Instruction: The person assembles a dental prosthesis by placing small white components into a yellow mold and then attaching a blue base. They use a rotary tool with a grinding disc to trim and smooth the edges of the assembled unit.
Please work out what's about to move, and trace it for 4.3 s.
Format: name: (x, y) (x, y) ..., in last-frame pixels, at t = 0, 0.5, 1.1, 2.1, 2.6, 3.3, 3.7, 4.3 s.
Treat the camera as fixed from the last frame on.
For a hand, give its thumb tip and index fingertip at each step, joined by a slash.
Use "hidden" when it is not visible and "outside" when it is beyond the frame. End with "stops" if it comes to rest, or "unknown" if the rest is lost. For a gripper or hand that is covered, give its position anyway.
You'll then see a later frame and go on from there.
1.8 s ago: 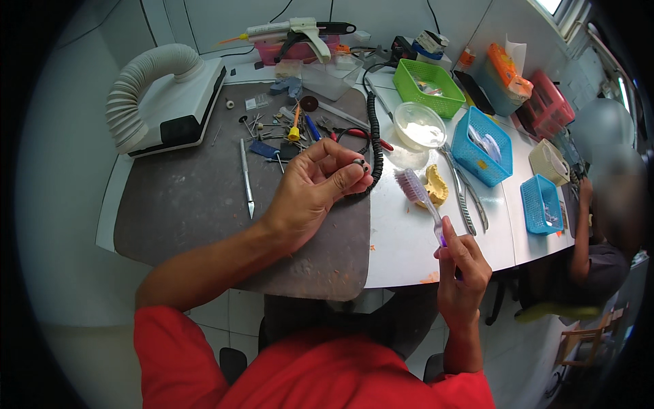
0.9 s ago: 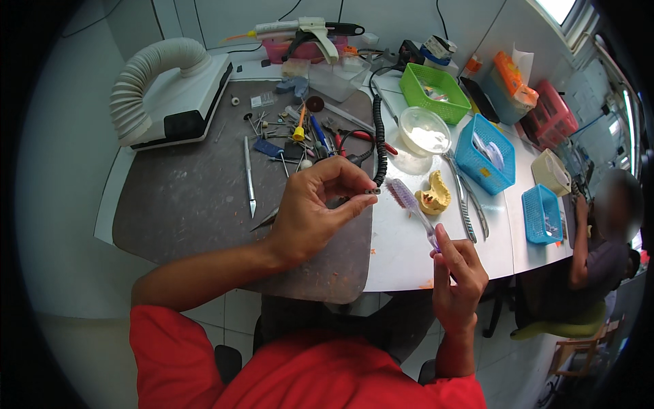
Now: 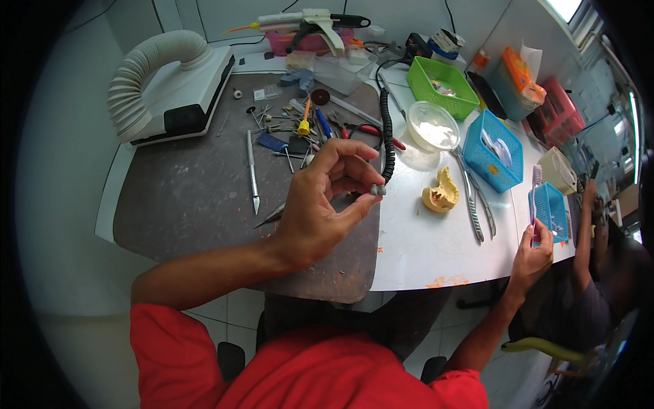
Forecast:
purple toothbrush: (533, 204) (516, 216) stops
small metal dental crown: (378, 190) (374, 203) hidden (420, 215) (417, 215) (418, 141) (413, 156) (423, 173)
yellow dental model: (441, 192) (441, 192) (441, 192) (436, 215) (436, 215) (427, 145) (417, 146) (431, 157)
left hand: (373, 202)/(372, 156) (369, 212)/(380, 199) (357, 214)/(364, 208) (416, 213)/(422, 207) (412, 220)/(421, 206) (424, 170)/(410, 130) (406, 176)/(406, 135) (412, 191)/(418, 148)
right hand: (532, 228)/(536, 219) (513, 207)/(513, 203) (447, 213)/(449, 209) (439, 231)/(443, 215) (436, 234)/(442, 214) (424, 172)/(440, 150) (442, 168)/(448, 154) (424, 185)/(433, 168)

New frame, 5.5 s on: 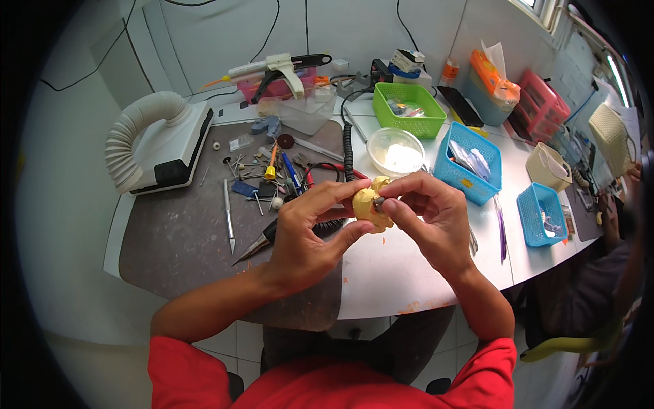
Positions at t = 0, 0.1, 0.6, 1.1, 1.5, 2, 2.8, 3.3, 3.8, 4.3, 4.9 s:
small metal dental crown: (379, 203) (379, 204) (368, 198) (352, 204) (352, 197) (349, 194) hidden hidden hidden hidden hidden
yellow dental model: (371, 204) (371, 205) (361, 200) (350, 203) (353, 199) (358, 190) (358, 194) (361, 209) (368, 254) (361, 263) (356, 251)
left hand: (371, 228)/(369, 179) (371, 228)/(369, 179) (362, 221)/(355, 181) (358, 223)/(351, 194) (360, 219)/(349, 190) (362, 215)/(352, 181) (341, 200)/(348, 185) (338, 206)/(340, 205) (346, 259)/(355, 253) (342, 269)/(347, 260) (351, 280)/(339, 266)
right hand: (385, 204)/(384, 193) (385, 203)/(385, 192) (376, 203)/(373, 193) (362, 210)/(360, 200) (364, 210)/(364, 191) (364, 212)/(366, 189) (353, 227)/(357, 197) (347, 243)/(382, 173) (488, 333)/(492, 306) (559, 184)/(554, 189) (551, 180)/(567, 171)

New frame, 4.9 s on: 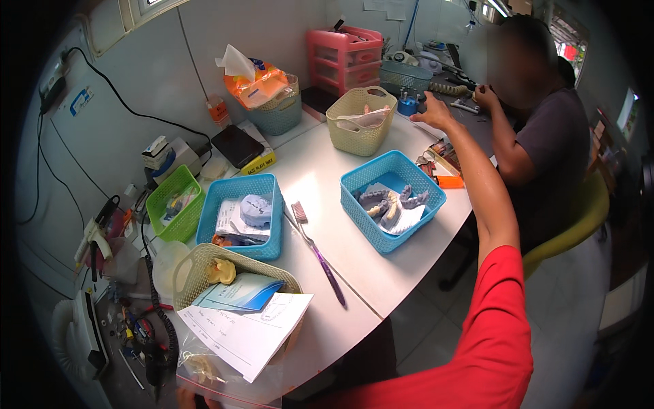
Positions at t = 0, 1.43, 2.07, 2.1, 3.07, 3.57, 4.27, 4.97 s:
small metal dental crown: hidden hidden hidden hidden hidden (202, 378) outside (343, 131)
yellow dental model: (202, 368) (198, 372) (199, 374) (199, 374) (200, 370) (202, 369) outside (331, 136)
small blue bur holder: (408, 103) (406, 112) (407, 113) (407, 112) (404, 120) stops
left hand: (210, 393)/(199, 385) (207, 391)/(199, 383) (208, 390)/(200, 382) (208, 389)/(201, 382) (213, 392)/(197, 380) (215, 389)/(196, 376) outside outside/(169, 397)
right hand: (411, 119)/(427, 94) (401, 129)/(406, 108) (403, 130)/(405, 112) (404, 130)/(405, 112) (413, 121)/(425, 98) (399, 210)/(389, 179) outside (361, 144)/(355, 120)

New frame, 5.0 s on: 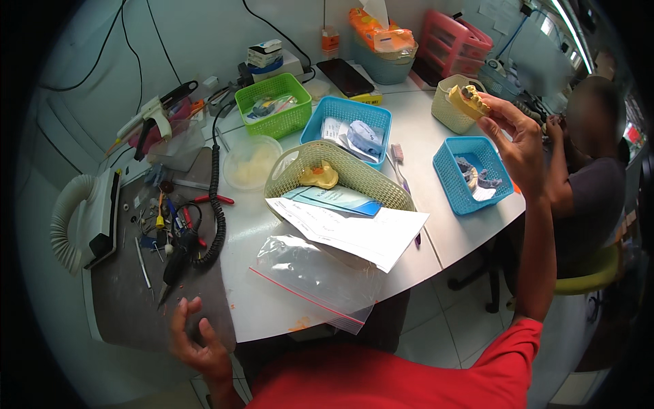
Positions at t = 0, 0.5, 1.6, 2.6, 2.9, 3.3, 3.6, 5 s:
small metal dental crown: (478, 103) (355, 100) (330, 112) (332, 108) (332, 108) (332, 108) (332, 108) hidden
yellow dental model: (468, 102) (367, 105) (342, 121) (396, 100) stops
blue plastic basket: (347, 133) (347, 133) (347, 133) (347, 133) (347, 133) (361, 130) (371, 116) (421, 115)
left hand: (200, 320)/(182, 301) (197, 335)/(188, 321) (206, 328)/(204, 318) (196, 350)/(191, 337) (200, 345)/(196, 334) (208, 323)/(207, 315) (209, 322)/(208, 315) (210, 331)/(209, 319)
right hand: (481, 119)/(479, 101) (384, 114)/(378, 97) (366, 138)/(359, 112) (373, 133)/(356, 97) (395, 107)/(393, 101) (392, 138)/(400, 146) (407, 125)/(405, 122) (447, 118)/(450, 124)

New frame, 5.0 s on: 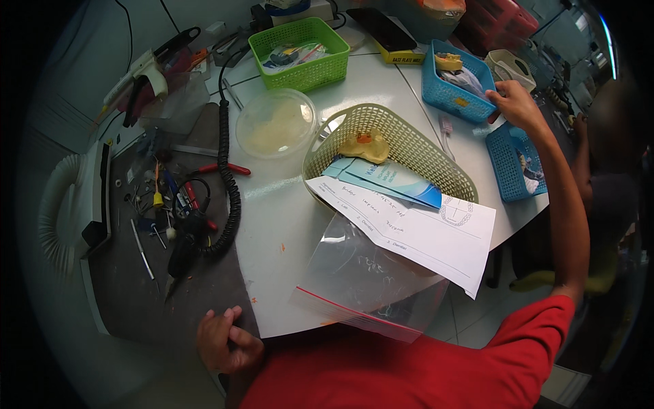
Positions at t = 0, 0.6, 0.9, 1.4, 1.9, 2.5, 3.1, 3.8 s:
blue plastic basket: (459, 82) (302, 341) stops
yellow dental model with orange gum: (365, 147) (365, 147) (362, 135) (331, 214) (256, 328) (233, 311) (240, 296) (245, 288)
left hand: (227, 326)/(225, 312) (235, 315)/(237, 301) (254, 337)/(254, 319) (244, 321)/(252, 260) (263, 347)/(253, 239) (248, 341)/(218, 260) (249, 313)/(229, 266) (242, 305)/(232, 254)
right hand: (487, 91)/(488, 98) (394, 130)/(410, 115) (385, 122)/(397, 112) (386, 161)/(382, 126) (307, 292)/(276, 275) (265, 323)/(258, 304) (265, 306)/(250, 286) (319, 339)/(304, 326)

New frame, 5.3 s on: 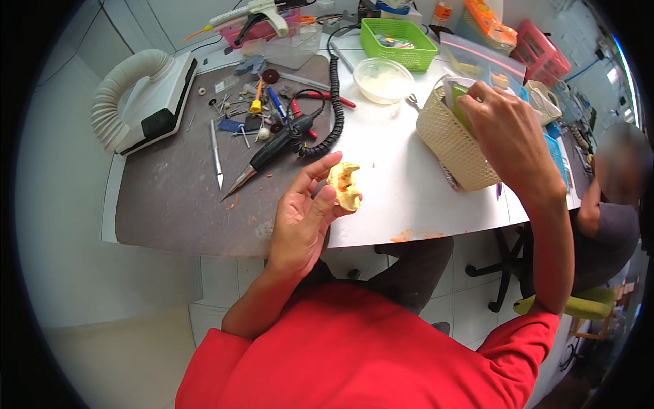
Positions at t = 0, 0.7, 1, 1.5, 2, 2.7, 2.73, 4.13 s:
yellow dental model with orange gum: (344, 186) (345, 191) (346, 194) (348, 193) (270, 173) (230, 126) (232, 128) (231, 140)
large beige mesh basket: (460, 138) (470, 133) stops
paper form with leaflets and clear zip bag: (482, 74) (510, 92) (511, 90) (515, 98) stops
blue dental model: hidden hidden hidden (466, 88) (404, 87) (281, 211) (279, 206) (267, 134)
left hand: (329, 186)/(334, 157) (337, 195)/(340, 161) (344, 203)/(338, 165) (349, 207)/(338, 171) (245, 179)/(264, 148) (213, 121)/(234, 107) (214, 124)/(234, 109) (220, 151)/(236, 116)
right hand: (477, 116)/(471, 110) (476, 113)/(470, 107) (471, 108)/(472, 107) (473, 96)/(475, 97) (433, 82)/(431, 84) (290, 231)/(274, 198) (288, 228)/(273, 193) (274, 165)/(256, 107)

